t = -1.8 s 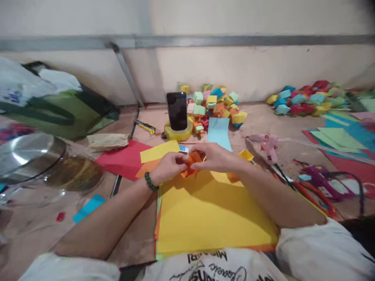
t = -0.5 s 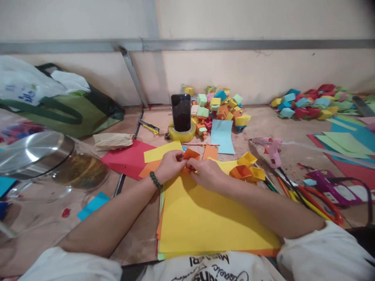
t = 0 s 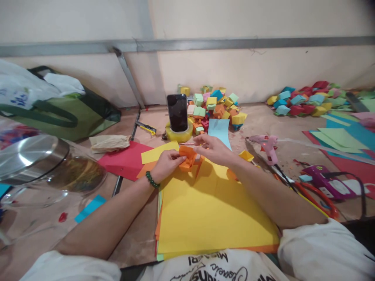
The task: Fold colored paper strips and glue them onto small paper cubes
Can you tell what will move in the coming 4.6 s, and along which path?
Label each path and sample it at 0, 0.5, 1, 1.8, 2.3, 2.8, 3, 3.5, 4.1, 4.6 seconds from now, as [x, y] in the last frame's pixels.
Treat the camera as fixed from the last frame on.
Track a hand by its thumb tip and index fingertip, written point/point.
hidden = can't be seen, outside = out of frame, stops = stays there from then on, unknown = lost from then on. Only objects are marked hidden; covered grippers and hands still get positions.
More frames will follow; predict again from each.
orange folded paper box: [187, 156] [189, 158] [187, 152] [188, 154] [178, 151] [181, 156] [182, 157] stops
left hand: [188, 158]/[188, 160] [189, 161]/[190, 163] [182, 157]/[189, 157] [182, 159]/[187, 160] [184, 152]/[184, 148] [191, 158]/[190, 156] [192, 162]/[192, 164] [188, 160]/[190, 161] [188, 157]/[192, 157] [190, 164]/[190, 144]
right hand: [194, 150]/[192, 144] [191, 156]/[188, 151] [196, 155]/[189, 152] [198, 154]/[196, 152] [186, 162]/[181, 148] [191, 161]/[188, 161] [191, 161]/[190, 163] [192, 158]/[188, 158] [193, 154]/[192, 156] [192, 162]/[193, 165]

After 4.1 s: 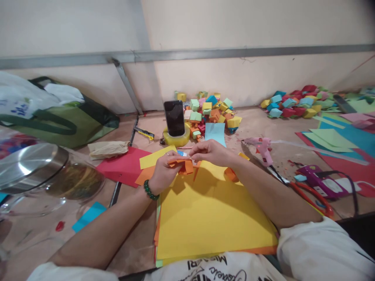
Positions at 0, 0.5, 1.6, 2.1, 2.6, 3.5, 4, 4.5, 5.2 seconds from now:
left hand: [185, 161]/[189, 161] [187, 168]/[187, 149] [184, 167]/[189, 168] [182, 169]/[188, 173] [187, 165]/[190, 166] [185, 172]/[190, 163] unknown
right hand: [190, 158]/[189, 160] [189, 166]/[190, 169] [186, 167]/[191, 169] [184, 161]/[184, 164] [190, 162]/[186, 165] [193, 167]/[191, 172] [192, 163]/[189, 168] [191, 163]/[189, 164] [191, 161]/[188, 164]

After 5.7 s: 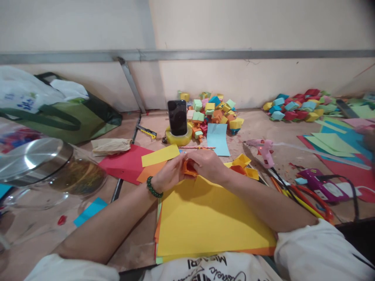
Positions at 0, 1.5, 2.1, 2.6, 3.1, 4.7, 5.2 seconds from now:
orange folded paper box: [189, 167] [185, 164] [184, 164] [187, 156] [184, 157] [264, 150] [244, 184]
left hand: [187, 152]/[198, 160] [178, 147]/[192, 148] [177, 146]/[191, 147] [183, 149]/[189, 150] [183, 150]/[188, 148] [165, 136]/[165, 131] [187, 163]/[187, 153]
right hand: [193, 161]/[183, 161] [184, 169]/[186, 174] [186, 169]/[184, 172] [183, 161]/[182, 165] [183, 161]/[182, 163] [280, 158]/[275, 158] [257, 195]/[246, 192]

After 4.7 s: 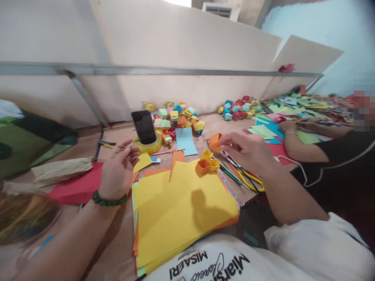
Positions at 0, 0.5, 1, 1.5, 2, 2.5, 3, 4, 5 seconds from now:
orange folded paper box: [215, 143] [211, 175] [214, 175] stops
yellow paper strip: [179, 174] [179, 174] [185, 173] [201, 195] [198, 214] [194, 207] [193, 207] [193, 205] [196, 221]
left hand: [131, 146]/[130, 141] [157, 167]/[157, 158] [190, 191]/[181, 181] [182, 204]/[187, 198] [188, 230]/[190, 226] [180, 216]/[177, 228] [180, 215]/[175, 230] [176, 214]/[175, 222] [181, 227]/[189, 215]
right hand: [222, 146]/[219, 147] [219, 180]/[211, 180] [210, 203]/[208, 205] [217, 203]/[210, 199] [209, 213]/[206, 217] [206, 202]/[209, 207] [204, 198]/[210, 203] [206, 198]/[211, 203] [205, 217]/[199, 217]

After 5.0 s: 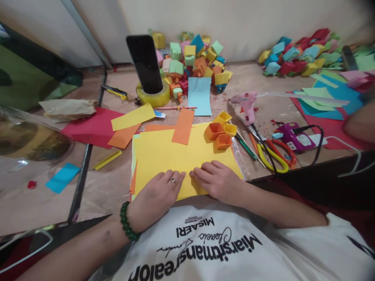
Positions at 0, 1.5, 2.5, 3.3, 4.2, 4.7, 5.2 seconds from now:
yellow paper strip: [188, 182] [186, 173] [187, 174] [192, 174] [192, 166] [187, 178] [185, 175]
left hand: [173, 183]/[183, 175] [173, 177]/[178, 180] [169, 176]/[166, 184] [156, 190]/[172, 184] [177, 175]/[159, 145] [176, 179]/[188, 177] [175, 182]/[178, 183]
right hand: [200, 180]/[194, 178] [203, 175]/[194, 175] [208, 175]/[208, 180] [218, 186]/[210, 183] [203, 169]/[197, 164] [196, 182]/[185, 183] [201, 176]/[192, 174]

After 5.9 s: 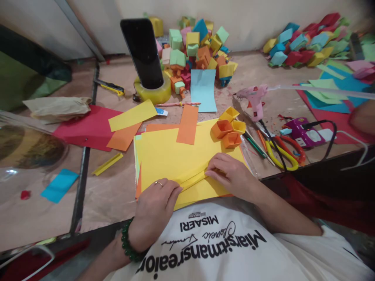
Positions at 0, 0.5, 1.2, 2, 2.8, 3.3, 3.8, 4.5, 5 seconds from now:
yellow paper strip: [193, 177] [192, 176] [192, 176] [191, 176] [188, 178] [160, 153] [159, 145] [158, 146] [156, 140]
left hand: [178, 186]/[178, 193] [176, 183]/[176, 193] [174, 187]/[186, 179] [174, 186]/[172, 196] [175, 182]/[172, 178] [174, 138]/[174, 143] [168, 141]/[168, 139] [162, 141]/[167, 138] [164, 138]/[167, 136]
right hand: [206, 170]/[209, 175] [205, 169]/[210, 171] [205, 169]/[200, 168] [207, 172]/[208, 175] [208, 173]/[204, 175] [154, 133]/[160, 121] [159, 123]/[165, 112] [154, 127]/[163, 112] [161, 116]/[170, 103]

